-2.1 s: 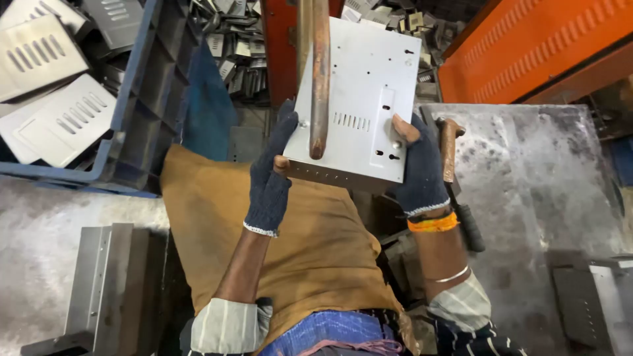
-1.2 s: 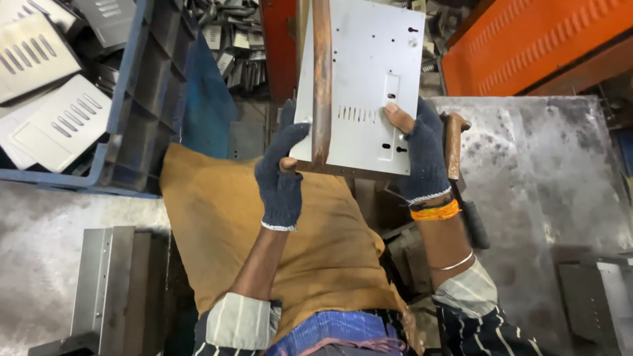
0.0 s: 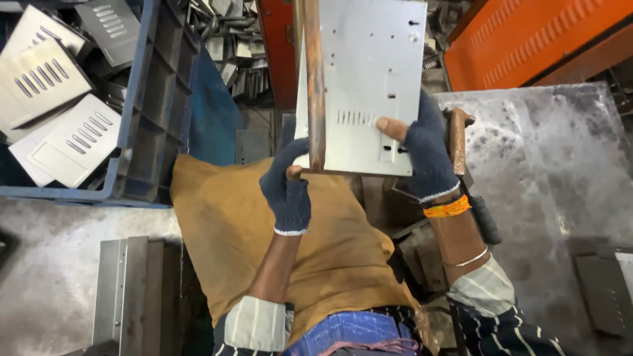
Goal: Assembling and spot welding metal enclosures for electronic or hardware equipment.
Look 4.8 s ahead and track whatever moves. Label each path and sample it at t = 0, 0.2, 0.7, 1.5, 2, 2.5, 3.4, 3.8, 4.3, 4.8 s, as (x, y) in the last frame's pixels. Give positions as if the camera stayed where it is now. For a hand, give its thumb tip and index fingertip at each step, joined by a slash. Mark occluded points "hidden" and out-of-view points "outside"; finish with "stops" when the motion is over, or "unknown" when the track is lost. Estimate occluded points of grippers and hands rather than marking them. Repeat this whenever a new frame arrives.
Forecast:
folded sheet metal enclosure: (362, 89) (358, 87) (335, 76) (315, 91) (307, 89) (332, 126) (387, 122) (385, 116) (398, 179) (311, 201)
left hand: (298, 163)/(302, 145) (298, 163)/(301, 141) (330, 162)/(302, 134) (287, 175)/(269, 148) (251, 172)/(244, 151) (298, 172)/(256, 170) (318, 168)/(297, 104) (322, 150)/(302, 102) (236, 184)/(261, 148) (288, 166)/(280, 192)
right hand: (381, 122)/(387, 85) (386, 114)/(382, 81) (379, 89)/(365, 54) (353, 110)/(349, 79) (338, 114)/(343, 81) (367, 139)/(366, 129) (341, 124)/(364, 144) (344, 116)/(367, 136) (346, 167)/(366, 174) (393, 165)/(396, 146)

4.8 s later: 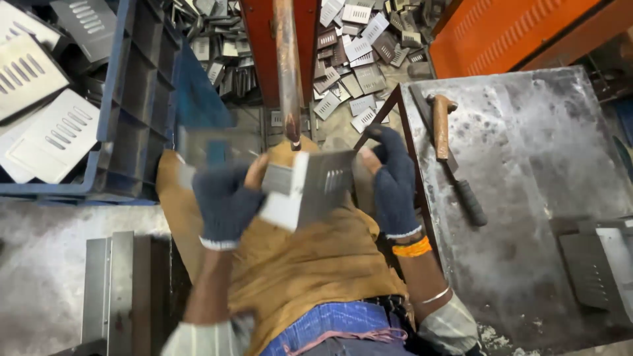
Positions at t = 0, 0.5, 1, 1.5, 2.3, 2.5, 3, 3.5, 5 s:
folded sheet metal enclosure: (277, 178) (220, 112) (222, 105) (237, 96) (411, 197) (500, 136) (523, 124) (495, 140) (495, 140)
folded sheet metal enclosure: (121, 292) (121, 292) (121, 292) (121, 292) (121, 292) (121, 292) (121, 292) (121, 292) (449, 55)
louvered metal side panel: (55, 135) (55, 135) (55, 135) (55, 135) (55, 135) (55, 135) (55, 135) (55, 135) (4, 151)
left hand: (264, 154)/(259, 181) (280, 112)/(244, 127) (284, 111)/(250, 126) (287, 104)/(269, 105) (443, 236)/(444, 218) (453, 231)/(464, 207) (407, 204)/(409, 192) (172, 214)/(156, 209) (52, 139)/(21, 123)
right hand: (369, 150)/(372, 131) (297, 161)/(312, 102) (308, 157)/(319, 108) (344, 124)/(328, 98) (499, 149)/(474, 175) (572, 136)/(556, 154) (460, 132)/(479, 123) (245, 208)/(243, 202) (371, 107)/(384, 91)

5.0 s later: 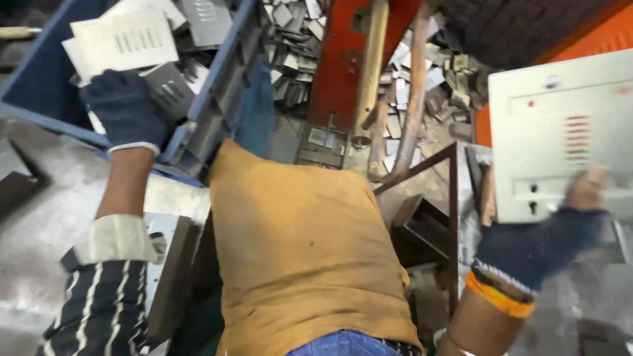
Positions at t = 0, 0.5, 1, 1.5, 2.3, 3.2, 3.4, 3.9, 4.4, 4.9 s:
folded sheet metal enclosure: (564, 138) (428, 149) (421, 166) (418, 160) (426, 146) (438, 117) (435, 118) (431, 146) (441, 135) (447, 134)
louvered metal side panel: (114, 104) (132, 74) (339, 186) (339, 185) (353, 171) (360, 129) (357, 129) (388, 206) (401, 204) hidden
left hand: (152, 104)/(135, 84) (223, 158)/(216, 151) (319, 166)/(348, 181) (320, 163)/(346, 165) (376, 198)/(338, 142) (383, 156)/(352, 108) (380, 159)/(348, 115) (350, 164)/(357, 138) (368, 166)/(377, 150) (368, 178)/(376, 160)
right hand: (473, 163)/(483, 151) (434, 191)/(424, 169) (406, 212)/(409, 195) (403, 204)/(406, 186) (418, 194)/(425, 170) (424, 155)/(432, 133) (420, 157)/(425, 139) (463, 183)/(451, 157) (453, 169)/(465, 140) (454, 172)/(472, 143)

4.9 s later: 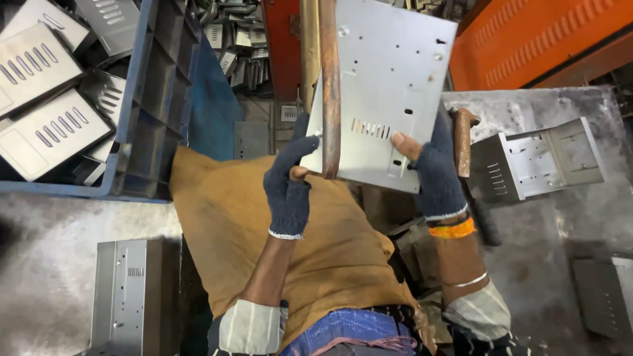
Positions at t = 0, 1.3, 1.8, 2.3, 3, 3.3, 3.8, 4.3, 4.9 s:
folded sheet metal enclosure: (381, 97) (339, 89) (325, 92) (355, 118) (400, 139) (379, 126) (374, 147) (297, 230) (243, 164)
left hand: (304, 164)/(313, 142) (293, 170)/(282, 142) (261, 172)/(254, 157) (303, 167)/(269, 152) (323, 173)/(300, 108) (319, 169)/(302, 104) (307, 140)/(302, 99) (227, 224)/(244, 213) (307, 153)/(292, 150)
right hand: (395, 136)/(411, 100) (380, 109)/(374, 75) (352, 120)/(346, 86) (389, 133)/(374, 124) (343, 126)/(370, 146) (348, 133)/(363, 143) (343, 124)/(358, 133) (354, 197)/(347, 200) (323, 182)/(339, 121)

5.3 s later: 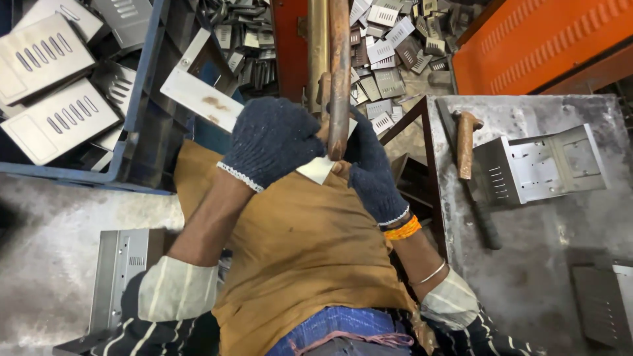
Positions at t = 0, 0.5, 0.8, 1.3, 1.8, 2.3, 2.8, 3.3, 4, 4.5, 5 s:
folded sheet metal enclosure: (252, 117) (250, 121) (256, 112) (270, 121) (300, 196) (582, 161) (556, 144) (533, 170) stops
folded sheet metal enclosure: (124, 277) (124, 277) (124, 277) (124, 277) (124, 277) (124, 277) (124, 277) (100, 302) (44, 320) (178, 224) (184, 203)
louvered metal side panel: (61, 120) (61, 120) (61, 120) (61, 120) (61, 120) (61, 120) (61, 120) (61, 120) (61, 120) (75, 128) (87, 123)
left hand: (317, 143)/(304, 139) (323, 144)/(308, 140) (329, 134)/(313, 129) (313, 102)/(292, 107) (320, 158)/(299, 183) (513, 259)/(537, 252) (442, 220)/(440, 217) (193, 243)/(167, 223) (124, 323)/(98, 285) (79, 138)/outside (55, 118)/(32, 109)
right hand: (328, 168)/(346, 108) (333, 165)/(344, 115) (386, 135)/(349, 105) (394, 115)/(353, 107) (399, 151)/(370, 144) outside (550, 176)/(556, 178) (256, 241)/(256, 236) (164, 280)/(128, 266) (280, 224)/(274, 196) (271, 218)/(280, 191)

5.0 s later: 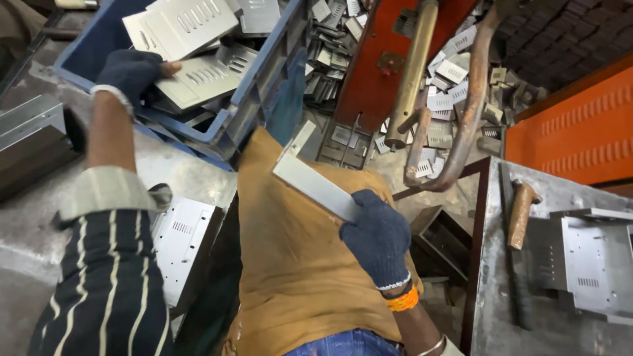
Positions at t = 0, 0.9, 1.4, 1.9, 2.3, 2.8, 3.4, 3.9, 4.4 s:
folded sheet metal enclosure: (316, 183) (614, 193) (513, 196) (502, 189) (511, 170) (519, 130) (522, 137) (537, 173) (551, 160)
louvered metal side panel: (201, 79) (276, 151) (368, 199) (379, 188) (386, 176) (394, 131) (399, 136) (425, 214) (443, 212)
left hand: (180, 66)/(161, 52) (277, 141)/(317, 135) (351, 174)/(372, 199) (369, 161)/(391, 165) (414, 212)/(372, 148) (421, 168)/(384, 114) (420, 172)/(387, 116) (397, 162)/(407, 140) (412, 177)/(423, 158)
right hand: (338, 221)/(356, 200) (577, 222)/(576, 198) (464, 231)/(458, 210) (444, 227)/(444, 210) (462, 210)/(458, 187) (466, 177)/(457, 163) (468, 176)/(472, 154) (510, 208)/(497, 181) (507, 186)/(530, 170)

